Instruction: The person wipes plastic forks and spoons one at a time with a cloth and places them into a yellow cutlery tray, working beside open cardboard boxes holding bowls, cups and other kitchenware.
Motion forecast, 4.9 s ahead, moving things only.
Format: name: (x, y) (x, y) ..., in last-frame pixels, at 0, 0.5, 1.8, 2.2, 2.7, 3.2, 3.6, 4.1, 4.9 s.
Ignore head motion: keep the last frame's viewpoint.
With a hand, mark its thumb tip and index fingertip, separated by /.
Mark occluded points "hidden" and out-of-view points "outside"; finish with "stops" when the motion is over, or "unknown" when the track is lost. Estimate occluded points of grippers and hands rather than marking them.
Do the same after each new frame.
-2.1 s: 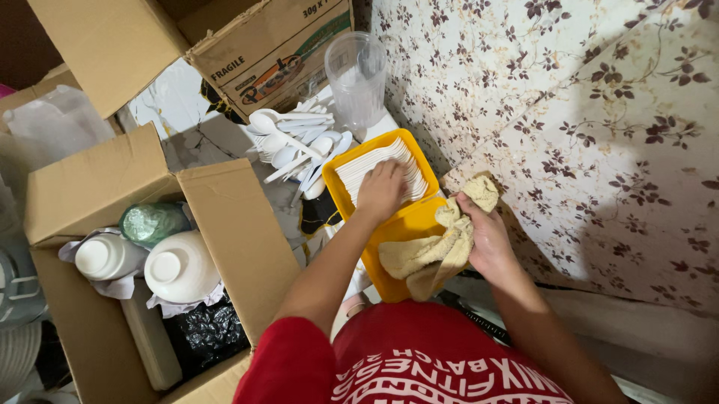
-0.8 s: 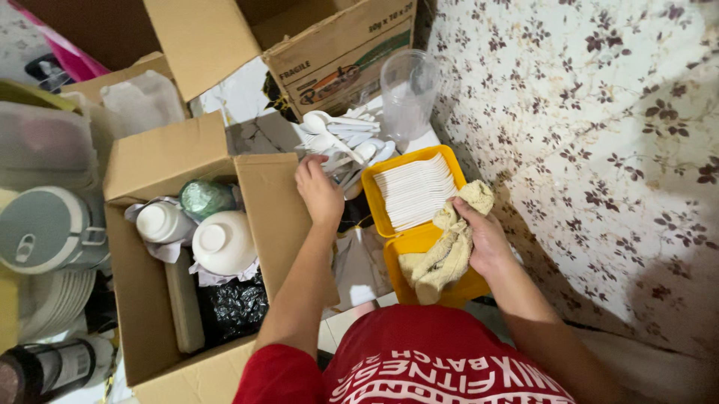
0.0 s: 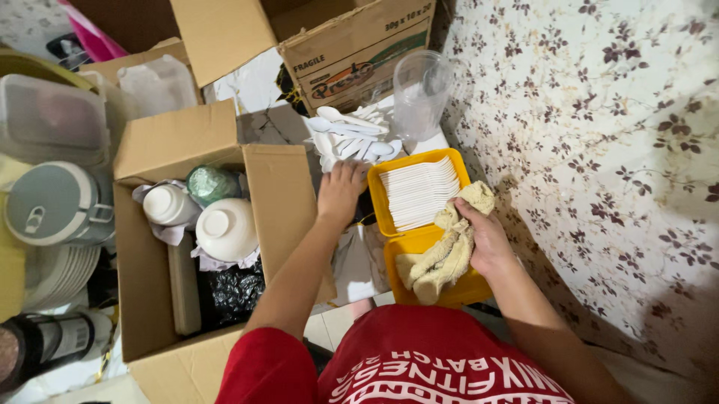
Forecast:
pale yellow cloth: (452, 245) (447, 242) (428, 246) (427, 247) (426, 255) (425, 264) (406, 258) (437, 253) (449, 246)
bunch of white plastic forks: hidden hidden (309, 148) (335, 184) (347, 187) (359, 191) (369, 194) (401, 245) (406, 249)
left hand: (352, 190)/(356, 164) (313, 153)/(304, 144) (282, 122)/(284, 114) (324, 151)/(329, 144) (332, 211)/(325, 195) (331, 203)/(322, 191) (373, 217)/(376, 226) (396, 254)/(399, 255) (396, 264)/(397, 254)
right hand: (461, 202)/(452, 199) (452, 201)/(444, 197) (428, 208)/(419, 207) (429, 208)/(421, 206) (434, 217)/(426, 213) (433, 233)/(425, 227) (448, 234)/(411, 226) (448, 229)/(457, 210) (436, 255)/(431, 218)

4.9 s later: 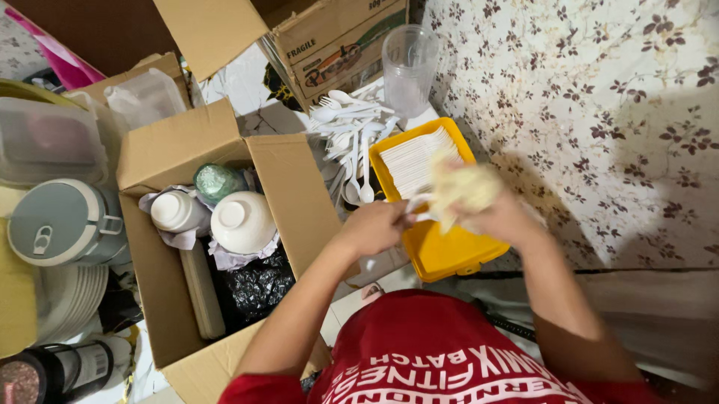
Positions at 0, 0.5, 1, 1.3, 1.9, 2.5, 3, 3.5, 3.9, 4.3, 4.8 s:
pale yellow cloth: (461, 191) (501, 186) (430, 204) (426, 219) (420, 227) (425, 225) (453, 210) (434, 220) (430, 207) (432, 229) (431, 242)
bunch of white plastic forks: (418, 208) (392, 207) (394, 214) (395, 219) (396, 182) (367, 182) (423, 200) (426, 220) (446, 175) (424, 190) (424, 203)
left hand: (411, 221)/(410, 215) (396, 199)/(394, 201) (410, 214)/(392, 225) (409, 172)/(408, 178) (391, 172)/(405, 173) (361, 160)/(377, 166) (419, 217)/(423, 222) (437, 228)/(442, 247) (426, 216)/(425, 214) (404, 179)/(412, 171) (420, 193)/(437, 187)
right hand: (449, 202)/(439, 168) (502, 164)/(504, 150) (427, 185)/(422, 183) (416, 192)/(410, 182) (407, 207)/(400, 200) (419, 208)/(414, 193) (447, 180)/(450, 167) (441, 184)/(436, 189) (439, 189)/(439, 181) (432, 196)/(432, 192) (424, 223)/(415, 225)

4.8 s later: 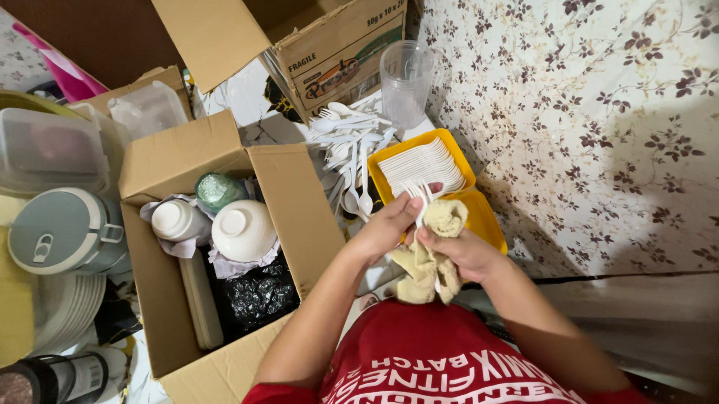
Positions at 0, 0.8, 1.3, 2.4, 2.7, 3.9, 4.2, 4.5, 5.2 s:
pale yellow cloth: (429, 249) (464, 232) (469, 222) (461, 208) (459, 211) (436, 212) (428, 211) (468, 191) (446, 201)
bunch of white plastic forks: (421, 211) (427, 195) (433, 190) (412, 143) (409, 145) hidden hidden hidden hidden
white plastic fork: hidden hidden hidden hidden hidden (388, 142) (444, 177) (450, 207) (443, 205)
left hand: (418, 202)/(434, 195) (396, 196)/(402, 179) (407, 195)/(413, 189) (386, 156)/(391, 149) (383, 158)/(386, 151) (365, 177)/(368, 169) (421, 215)/(421, 198) (423, 224)/(426, 217) (421, 218)/(425, 204)
right hand: (422, 230)/(413, 233) (464, 195)/(464, 196) (468, 184)/(468, 183) (455, 191)/(452, 188) (454, 192)/(451, 188) (471, 176)/(432, 177) (431, 196)/(432, 184) (487, 157)/(482, 157) (456, 180)/(451, 172)

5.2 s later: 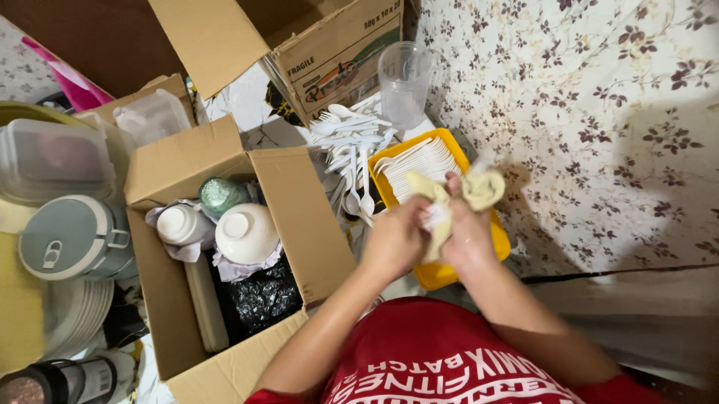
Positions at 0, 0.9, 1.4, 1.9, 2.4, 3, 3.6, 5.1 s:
pale yellow cloth: (446, 204) (444, 244) (448, 232) (446, 229) (448, 219) (452, 211) (449, 211) (440, 212)
white plastic fork: (443, 208) (445, 234) (441, 209) (438, 178) (402, 161) (402, 154) hidden hidden
left hand: (421, 221)/(424, 208) (422, 228)/(433, 209) (431, 229)/(428, 214) (428, 223)/(423, 202) (390, 170)/(388, 169) (376, 166)/(375, 159) (357, 144)/(345, 136) (426, 222)/(420, 219)
right hand: (455, 183)/(450, 175) (446, 217)/(439, 199) (449, 207)/(447, 188) (450, 201)/(444, 187) (459, 193)/(447, 179) (462, 185)/(448, 176) (458, 186)/(444, 177) (439, 197)/(442, 189)

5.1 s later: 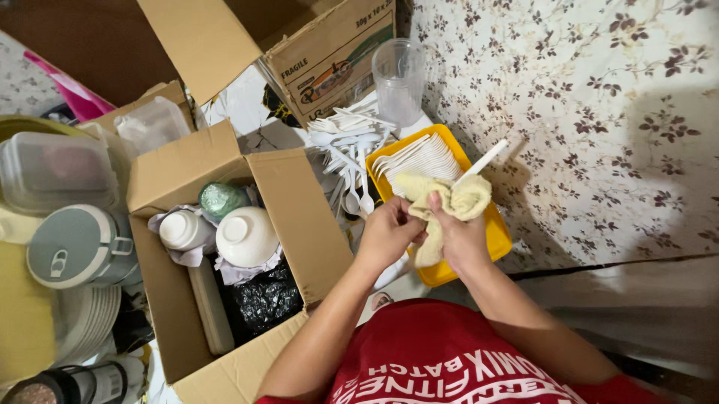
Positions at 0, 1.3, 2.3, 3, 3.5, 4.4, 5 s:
pale yellow cloth: (438, 208) (454, 207) (461, 197) (479, 191) (478, 190) (477, 193) (471, 188)
white plastic fork: (472, 172) (446, 200) (438, 200) (397, 158) (400, 153) (402, 153) hidden
left hand: (424, 218)/(419, 215) (426, 214)/(417, 218) (407, 213)/(404, 213) (383, 174)/(378, 169) (380, 178)/(375, 169) (378, 172)/(379, 161) (365, 152)/(358, 141)
right hand: (437, 193)/(439, 185) (463, 181)/(463, 180) (478, 175)/(488, 155) (507, 159)/(499, 153) (506, 158)/(497, 153) (502, 160)/(493, 155) (490, 157)/(478, 155)

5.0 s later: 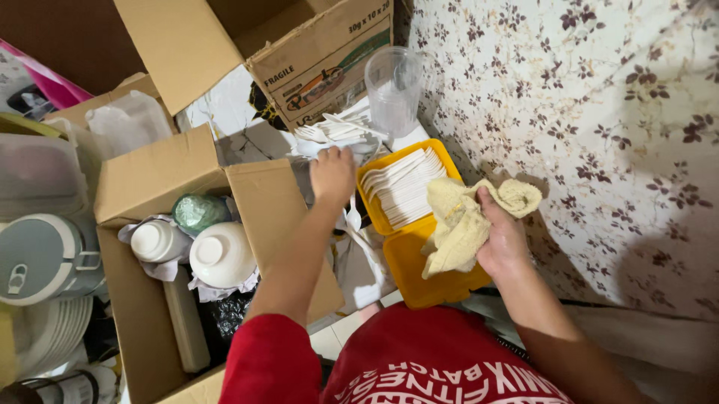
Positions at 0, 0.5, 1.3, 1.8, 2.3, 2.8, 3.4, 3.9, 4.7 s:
pale yellow cloth: (463, 222) (441, 221) (440, 227) (425, 237) (408, 250) (412, 253) (421, 251) (501, 212) (473, 227)
white plastic fork: hidden hidden (424, 240) (465, 213) (446, 202) (439, 208) (446, 210) (382, 191) (387, 174)
left hand: (353, 167)/(346, 155) (308, 138)/(308, 133) (404, 262)/(402, 258) (408, 266)/(405, 246) (381, 248)/(380, 246) (393, 249)/(388, 252) (401, 254)/(391, 256) (358, 206)/(353, 200) (370, 196)/(369, 189)
right hand: (486, 192)/(473, 186) (454, 194)/(444, 189) (460, 199)/(453, 188) (436, 217)/(431, 208) (409, 229)/(412, 215) (407, 239)/(418, 215) (419, 232)/(424, 217) (513, 194)/(519, 185) (489, 205)/(492, 192)

